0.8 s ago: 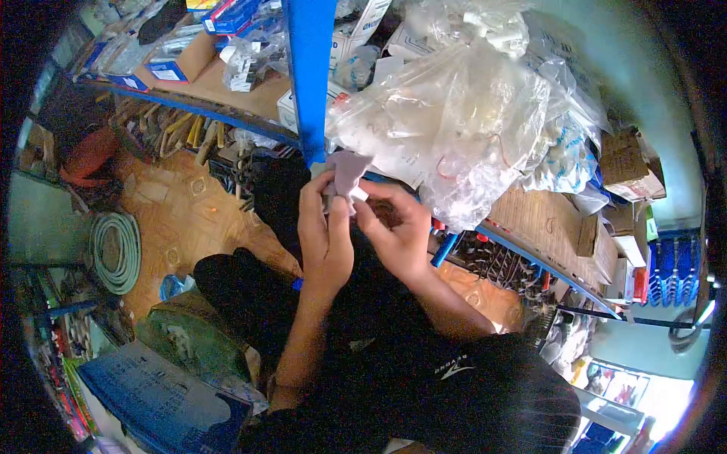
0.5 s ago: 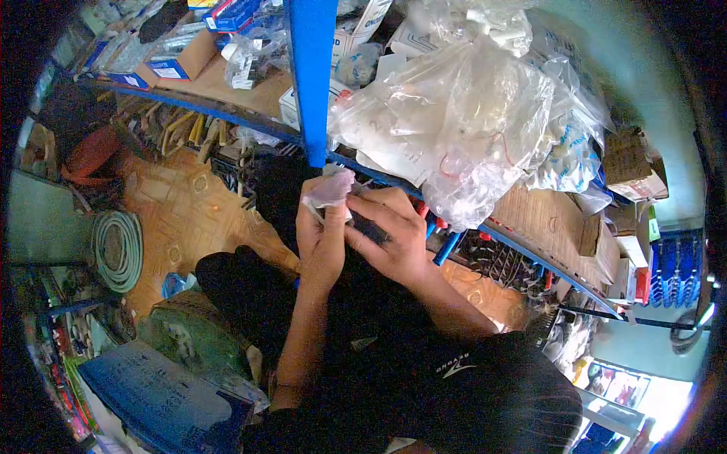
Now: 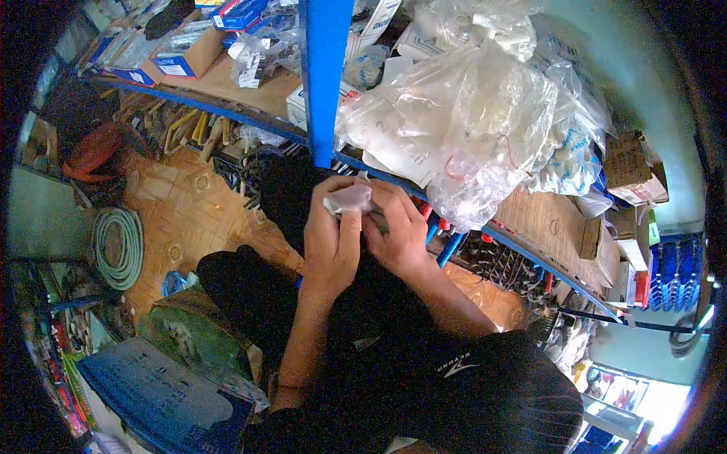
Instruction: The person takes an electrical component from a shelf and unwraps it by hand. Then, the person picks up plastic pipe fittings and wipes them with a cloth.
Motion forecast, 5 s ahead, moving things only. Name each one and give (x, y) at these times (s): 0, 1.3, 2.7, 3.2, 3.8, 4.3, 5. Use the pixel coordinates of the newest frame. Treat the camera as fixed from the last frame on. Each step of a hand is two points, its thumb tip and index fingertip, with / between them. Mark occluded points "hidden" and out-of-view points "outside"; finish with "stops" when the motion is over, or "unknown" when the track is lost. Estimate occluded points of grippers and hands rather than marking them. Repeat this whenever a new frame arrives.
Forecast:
pale pink cloth: (348, 200) (318, 203) (337, 197) (351, 184) (320, 203) (350, 200) (350, 220)
white plastic pipe fitting: (370, 211) (346, 193) (361, 190) (344, 195) (344, 207) (362, 231) (384, 229)
left hand: (350, 201)/(351, 185) (334, 215)/(330, 187) (333, 198)/(339, 181) (330, 199)/(331, 186) (329, 208)/(312, 193) (353, 239)/(336, 188) (378, 232)/(367, 198)
right hand: (362, 217)/(364, 184) (339, 220)/(346, 185) (355, 202)/(354, 186) (355, 209)/(360, 193) (339, 214)/(344, 199) (358, 205)/(358, 190) (392, 258)/(388, 218)

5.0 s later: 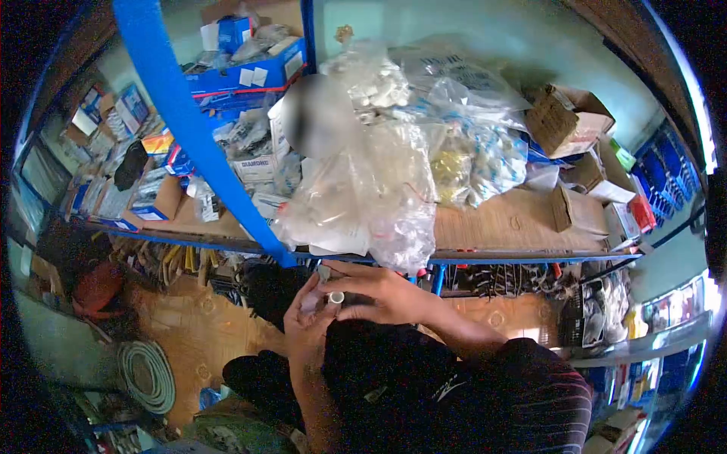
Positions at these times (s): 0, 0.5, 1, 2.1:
pale pink cloth: (311, 301) (334, 317) (357, 333) (206, 256)
white plastic pipe fitting: (335, 299) (357, 309) (362, 291) hidden
left hand: (334, 302)/(320, 279) (328, 295)/(352, 282) (348, 306)/(360, 313) (195, 279)/(204, 273)
right hand: (346, 318)/(327, 290) (365, 316)/(350, 300) (366, 304)/(365, 280) (504, 134)/(505, 130)

